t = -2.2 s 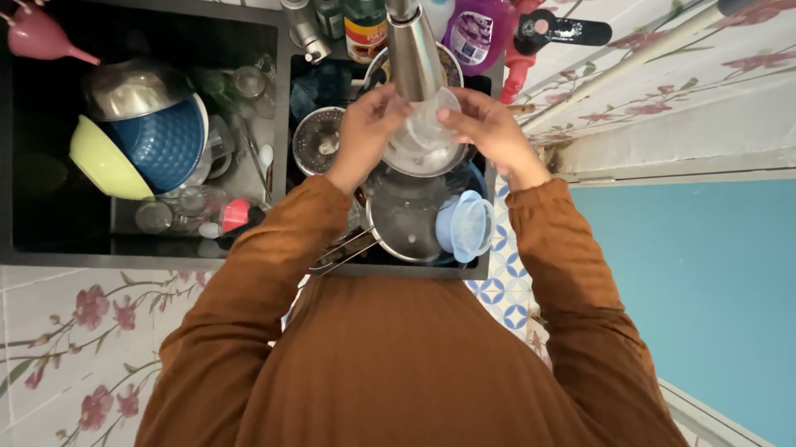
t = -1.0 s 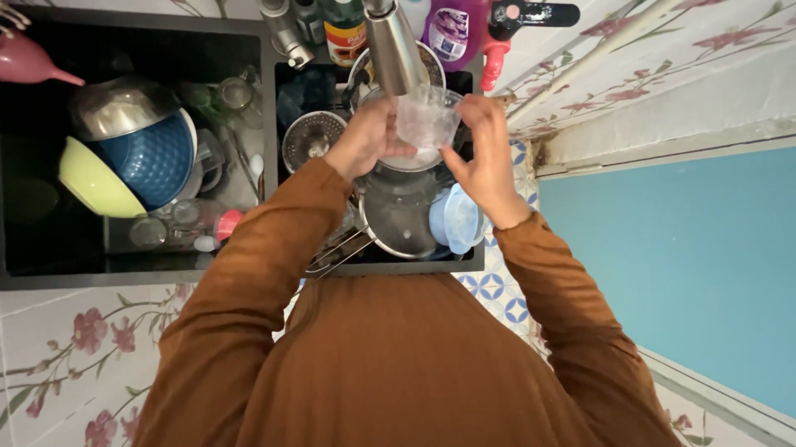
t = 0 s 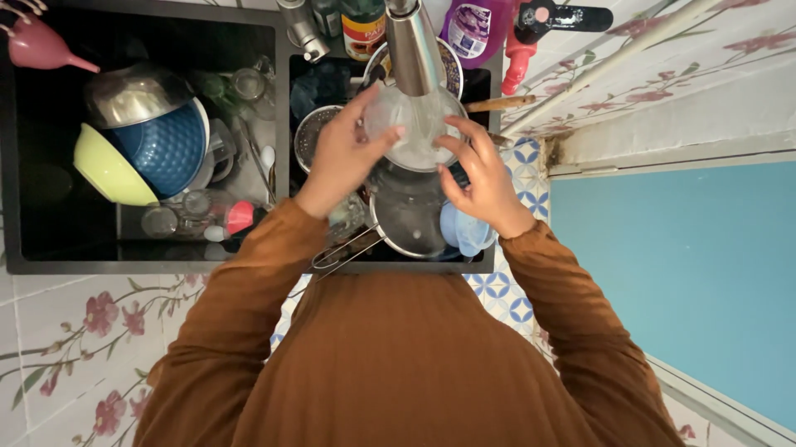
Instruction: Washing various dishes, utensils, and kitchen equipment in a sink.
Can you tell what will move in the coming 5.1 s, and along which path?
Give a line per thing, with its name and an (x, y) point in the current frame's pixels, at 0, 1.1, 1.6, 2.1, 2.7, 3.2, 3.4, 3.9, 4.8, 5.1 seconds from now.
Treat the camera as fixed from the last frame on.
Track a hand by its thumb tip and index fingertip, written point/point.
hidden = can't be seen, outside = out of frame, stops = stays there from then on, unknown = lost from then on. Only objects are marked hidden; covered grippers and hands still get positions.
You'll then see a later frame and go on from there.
clear plastic cup: (408, 120) (449, 104) (474, 112) (419, 114) (419, 120) (424, 103) (424, 108) (384, 137) (252, 160) hidden
clear plastic cup: (474, 231) (474, 231) (474, 231) (474, 231) (474, 231) (474, 231) (474, 231) (472, 218) (472, 215) (460, 183)
left hand: (401, 136)/(380, 89) (404, 89)/(415, 90) (407, 96)/(419, 100) (391, 79)/(424, 78) (398, 80)/(418, 94) (441, 129)/(411, 66) (438, 136)/(408, 65) (387, 178)/(372, 98) (269, 174)/(242, 141) (250, 151)/(224, 125)
right hand: (439, 165)/(436, 137) (453, 138)/(483, 94) (500, 131)/(519, 106) (437, 121)/(451, 103) (392, 164)/(396, 134) (462, 87)/(457, 93) (463, 88)/(456, 87) (472, 235)/(475, 224) (471, 222)/(474, 226) (468, 207)/(467, 205)

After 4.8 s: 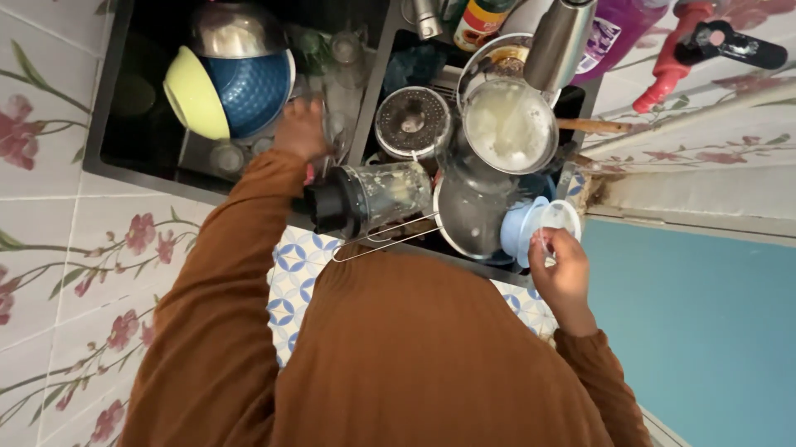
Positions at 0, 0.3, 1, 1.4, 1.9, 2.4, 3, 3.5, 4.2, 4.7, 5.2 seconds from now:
clear plastic cup: (551, 230) (572, 193) (546, 127) (550, 130) (542, 112) (559, 128) (542, 119) (557, 95) (608, 119) (639, 115) (561, 109)
left hand: (331, 142)/(313, 103) (330, 114)/(312, 82) (418, 168)/(421, 132) (432, 166)/(439, 131) (445, 171)/(454, 141) (456, 173)/(465, 142) (449, 171)/(455, 143) (451, 167)/(459, 140) (489, 159)/(499, 119) (504, 155)/(513, 115) (510, 126)/(509, 64)
right hand: (533, 237)/(535, 241) (545, 221)/(546, 218) (524, 143)/(525, 146) (543, 147)/(547, 141) (544, 124)/(543, 118) (567, 141)/(558, 139) (560, 132)/(549, 131) (566, 118)/(556, 115) (555, 152)/(551, 138) (561, 153)/(557, 140) (536, 131)/(538, 109)

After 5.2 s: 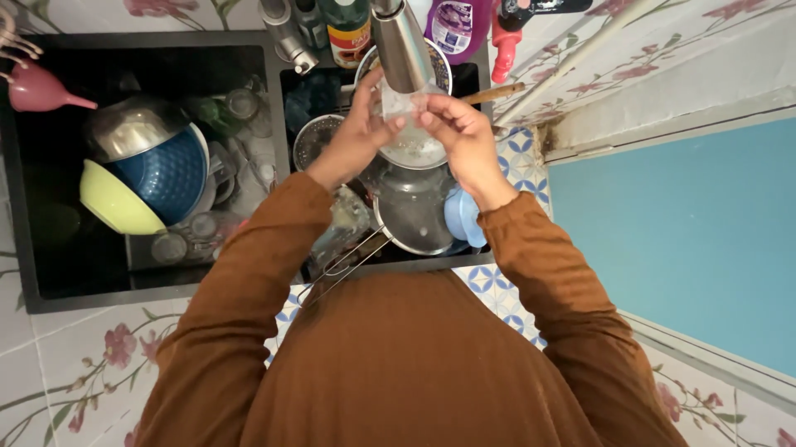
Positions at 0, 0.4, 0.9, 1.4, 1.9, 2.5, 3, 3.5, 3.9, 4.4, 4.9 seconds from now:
left hand: (404, 122)/(382, 66) (387, 91)/(397, 82) (388, 87)/(392, 87) (412, 128)/(376, 81) (377, 83)/(397, 102) (379, 79)/(405, 95) (376, 76)/(399, 83) (375, 70)/(397, 95) (378, 78)/(394, 92) (363, 74)/(393, 95) (374, 66)/(391, 82)
right hand: (425, 120)/(420, 99) (412, 140)/(400, 113) (401, 130)/(396, 105) (438, 117)/(431, 110) (401, 136)/(396, 116) (393, 129)/(391, 93) (386, 149)/(396, 126) (382, 153)/(395, 118) (411, 122)/(404, 108) (387, 141)/(384, 129) (396, 125)/(398, 119)

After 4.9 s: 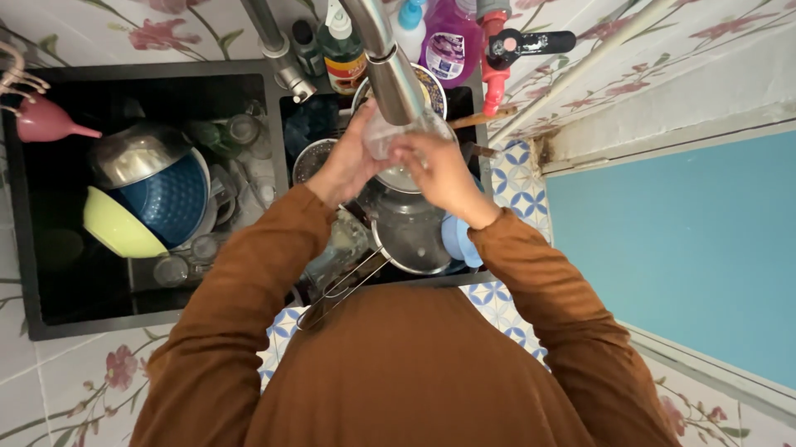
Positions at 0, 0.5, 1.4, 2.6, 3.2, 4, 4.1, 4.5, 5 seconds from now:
clear plastic cup: (400, 134) (413, 139) (214, 187) (249, 199) hidden hidden hidden hidden hidden
small light blue plastic bowl: (460, 240) (460, 240) (458, 239) (442, 215) (400, 145) (406, 167) (397, 162) (387, 136) (449, 135)
left hand: (373, 98)/(390, 112) (414, 164)/(392, 105) (232, 206)/(182, 173) (266, 197)/(260, 190) (263, 235)/(254, 204) (255, 188)/(252, 169) (264, 183)/(265, 164) (302, 197)/(310, 179) (345, 194)/(351, 178)
right hand: (395, 153)/(397, 147) (453, 143)/(455, 131) (490, 227)/(484, 223) (486, 204)/(483, 202) (444, 137)/(440, 140) (445, 168)/(447, 163) (438, 158)/(440, 153) (430, 137)/(425, 131) (492, 142)/(486, 140)

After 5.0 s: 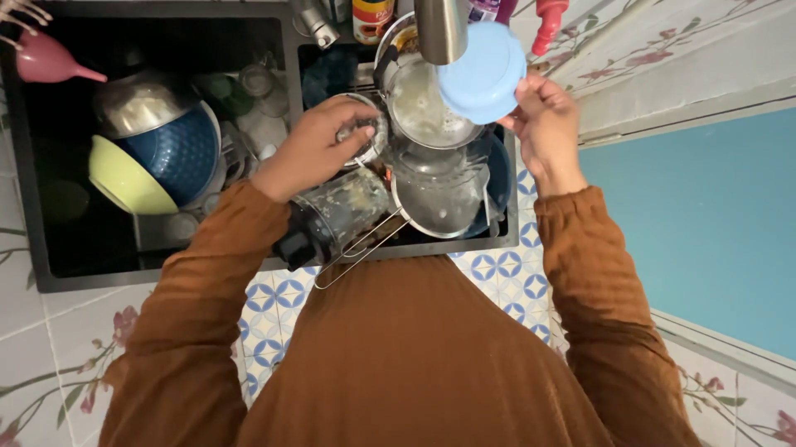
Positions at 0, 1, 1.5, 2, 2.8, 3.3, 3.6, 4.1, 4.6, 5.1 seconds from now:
small light blue plastic bowl: (480, 72) (476, 63) (460, 96) (435, 79) (418, 92) (429, 110) (424, 86) (420, 93) (418, 112) (252, 128)
left hand: (367, 134)/(374, 117) (437, 77)/(444, 71) (448, 100)/(440, 65) (424, 73)/(421, 45) (430, 112)/(399, 51) (407, 78)/(429, 84) (398, 50)/(422, 62) (441, 88)/(418, 65) (443, 131)/(401, 59) (276, 154)/(212, 85)
right hand: (522, 85)/(516, 83) (449, 122)/(459, 66) (489, 91)/(480, 80) (428, 108)/(422, 77) (434, 112)/(430, 85) (424, 121)/(421, 84) (441, 131)/(435, 109) (441, 115)/(434, 92) (466, 125)/(459, 102) (440, 141)/(428, 121)

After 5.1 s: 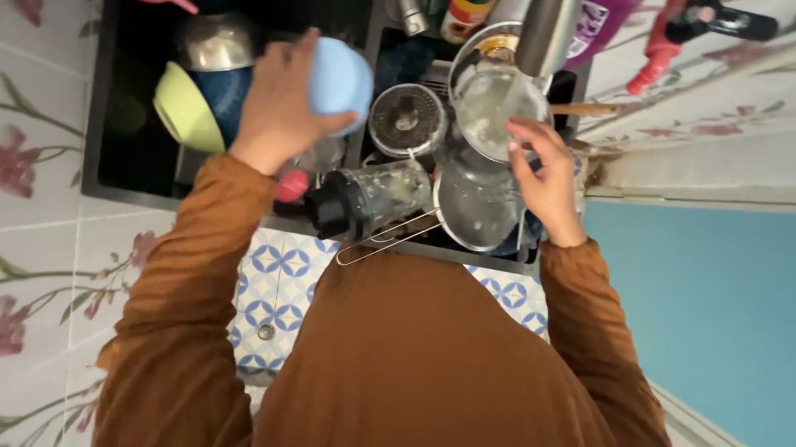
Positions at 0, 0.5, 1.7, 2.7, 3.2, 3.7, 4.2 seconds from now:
small light blue plastic bowl: (336, 86) (316, 136) hidden hidden (340, 108) stops
white plastic spoon: hidden hidden (565, 163) (498, 50) (518, 115) (523, 107) (521, 78)
left hand: (350, 118)/(314, 33) (310, 158)/(327, 114) (398, 129)/(407, 96) (463, 61)/(485, 24) (472, 65)/(484, 54) (503, 79)/(505, 73) (509, 67)/(519, 54)
right hand: (513, 150)/(508, 128) (585, 166)/(578, 160) (592, 202)/(597, 196) (510, 101)/(508, 97) (521, 144)/(516, 140) (521, 146)/(519, 138) (504, 93)/(514, 82)

